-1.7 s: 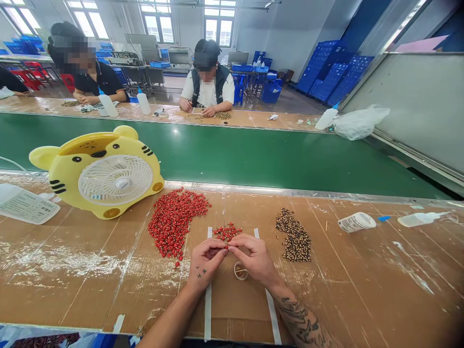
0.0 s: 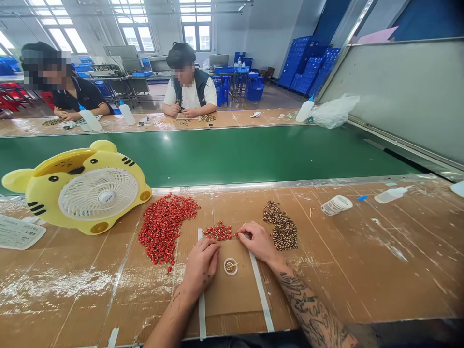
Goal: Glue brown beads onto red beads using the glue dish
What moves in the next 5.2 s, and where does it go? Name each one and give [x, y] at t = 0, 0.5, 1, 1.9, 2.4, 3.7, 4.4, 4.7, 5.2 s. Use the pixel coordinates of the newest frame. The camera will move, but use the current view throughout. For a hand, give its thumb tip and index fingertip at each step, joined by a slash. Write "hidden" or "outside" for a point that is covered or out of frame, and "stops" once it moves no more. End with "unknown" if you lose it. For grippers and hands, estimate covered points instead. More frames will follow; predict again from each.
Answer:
wooden toothpick: [232, 266] [232, 266] [232, 266] [232, 266] [234, 266] [237, 248] [234, 246] [234, 263] [233, 264]
left hand: [215, 250]/[224, 248] [220, 247]/[232, 243] [179, 274]/[186, 267] [171, 272]/[176, 269] [176, 274]/[178, 270] [226, 248]/[225, 248] stops
right hand: [241, 233]/[238, 236] [242, 232]/[238, 234] [238, 245]/[229, 249] [244, 246]/[239, 248] [241, 264]/[239, 266] [245, 247]/[244, 251] [242, 243]/[243, 249] [241, 256]/[245, 260] [269, 229]/[266, 229]

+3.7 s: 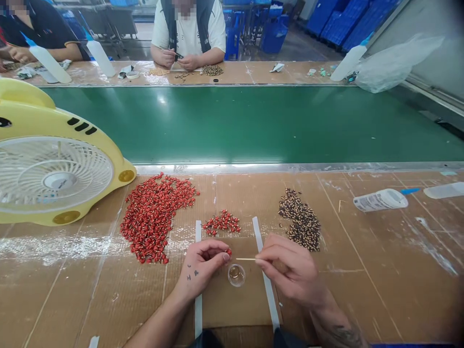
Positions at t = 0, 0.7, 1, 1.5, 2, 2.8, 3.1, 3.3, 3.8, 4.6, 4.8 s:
wooden toothpick: [246, 259] [242, 255] [239, 274] stops
brown bead: hidden hidden hidden hidden [269, 235] [230, 256] [230, 254] [231, 256] hidden hidden hidden
left hand: [230, 255]/[229, 253] [230, 256]/[229, 253] [228, 254]/[227, 251] [226, 253]/[225, 249] [227, 252]/[227, 248] [226, 255]/[230, 255] [225, 255]/[228, 256] [227, 257]/[229, 257] [223, 250]/[229, 249] [158, 267]/[160, 259] [161, 271]/[162, 262]
right hand: [259, 262]/[258, 267] [255, 255]/[256, 263] [252, 271]/[256, 273] [285, 227]/[282, 226] [272, 235]/[267, 238] [234, 257]/[229, 261] [233, 256]/[227, 258] [233, 259]/[229, 261] [235, 248]/[230, 250] [247, 276]/[245, 277] [245, 275]/[245, 281]

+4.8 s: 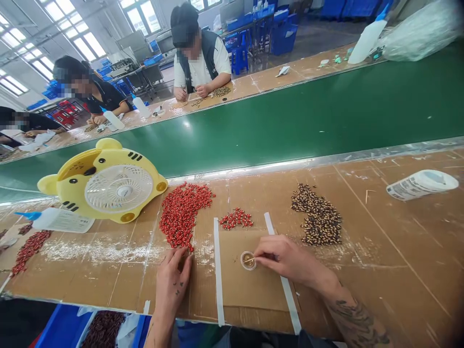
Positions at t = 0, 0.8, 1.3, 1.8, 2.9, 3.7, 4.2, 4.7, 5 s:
wooden toothpick: [250, 259] [248, 260] [249, 256] [249, 243] [249, 260] stops
red bead: hidden hidden [231, 239] [239, 244] stops
brown bead: hidden hidden hidden hidden hidden hidden [269, 227] [240, 244] [239, 244]
left hand: [189, 255]/[190, 250] [192, 255]/[195, 257] [229, 242]/[231, 239] [239, 245]/[240, 242] [239, 243]/[239, 241] [238, 244]/[240, 242] [238, 243]/[239, 242] stops
right hand: [255, 258]/[256, 264] [253, 258]/[255, 265] [254, 256]/[259, 264] [259, 241]/[260, 248] [292, 218]/[286, 218] [295, 206]/[297, 212] [271, 226]/[270, 230] [241, 245]/[237, 244] [241, 246]/[235, 245]

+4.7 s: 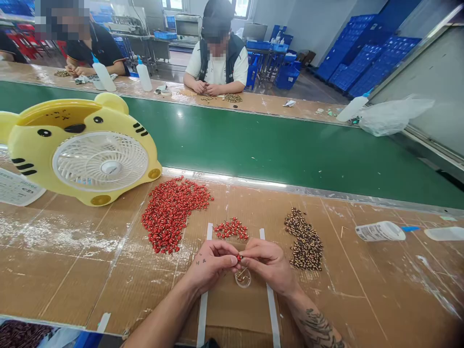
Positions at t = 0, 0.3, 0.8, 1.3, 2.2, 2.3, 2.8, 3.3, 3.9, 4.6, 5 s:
wooden toothpick: [242, 276] [242, 276] [242, 276] [242, 276] [242, 276] [242, 276] [243, 273] [242, 272] [240, 273] [241, 274] [251, 265]
red bead: hidden hidden hidden hidden hidden hidden hidden hidden [229, 244] [232, 253] [235, 254]
left hand: [239, 261]/[238, 256] [239, 260]/[236, 257] [239, 259]/[236, 256] [237, 256]/[236, 255] [232, 247]/[238, 248] [231, 244]/[238, 246] [193, 243]/[194, 239] [179, 250]/[180, 253] [227, 243]/[225, 239] [233, 257]/[231, 249] [236, 259]/[231, 251]
right hand: [242, 260]/[238, 258] [242, 261]/[236, 259] [241, 258]/[236, 258] [243, 256]/[237, 255] [249, 245]/[243, 242] [257, 243]/[250, 239] [252, 273]/[249, 269] [247, 269]/[245, 272] [245, 273]/[249, 279] [248, 274]/[253, 283] [263, 264]/[262, 270]

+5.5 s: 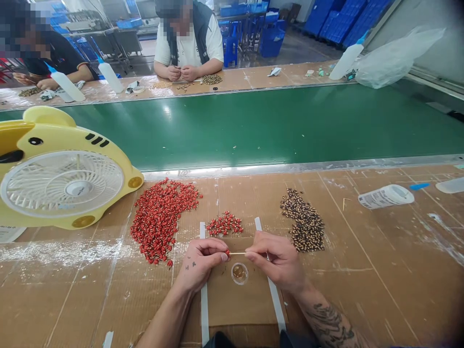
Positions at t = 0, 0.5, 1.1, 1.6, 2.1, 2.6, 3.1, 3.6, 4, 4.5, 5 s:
wooden toothpick: [239, 253] [237, 253] [240, 271] [240, 271] [240, 271] [240, 271] [240, 271] [240, 271] [240, 271] [240, 270] [238, 274]
left hand: [228, 257]/[226, 250] [228, 255]/[226, 250] [225, 252]/[223, 246] [224, 252]/[222, 247] [226, 252]/[226, 247] [226, 252]/[229, 251] [228, 255]/[232, 255] [230, 254]/[235, 254] [227, 239]/[233, 238] [172, 264]/[173, 259] [173, 275]/[178, 271]
right hand: [248, 253]/[248, 259] [250, 253]/[254, 263] [300, 232]/[294, 233] [289, 227]/[289, 233] [242, 249]/[241, 251] [231, 253]/[233, 256] [232, 252]/[231, 255] [234, 252]/[232, 255] [251, 231]/[247, 227] [247, 269]/[244, 268] [240, 274]/[243, 276]

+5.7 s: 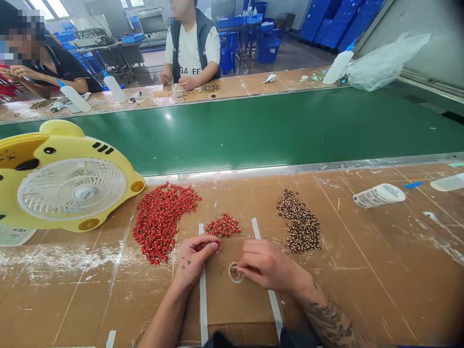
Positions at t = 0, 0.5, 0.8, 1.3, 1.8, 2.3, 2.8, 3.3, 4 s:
wooden toothpick: [236, 269] [238, 252] [236, 250] [238, 250] [237, 272] stops
brown bead: hidden hidden hidden hidden hidden hidden [281, 218] [223, 245] [226, 248]
left hand: [217, 244]/[218, 240] [223, 250]/[225, 248] [225, 252]/[226, 250] [225, 251]/[225, 249] [223, 250]/[223, 246] [224, 250]/[224, 247] [225, 253]/[225, 248] [222, 249]/[224, 248] [221, 251]/[226, 251]
right hand: [239, 267]/[245, 274] [250, 251]/[251, 258] [245, 249]/[244, 254] [247, 247]/[253, 258] [290, 226]/[284, 227] [288, 219]/[284, 225] [285, 220]/[280, 223] [227, 248]/[222, 249] [226, 251]/[224, 250]

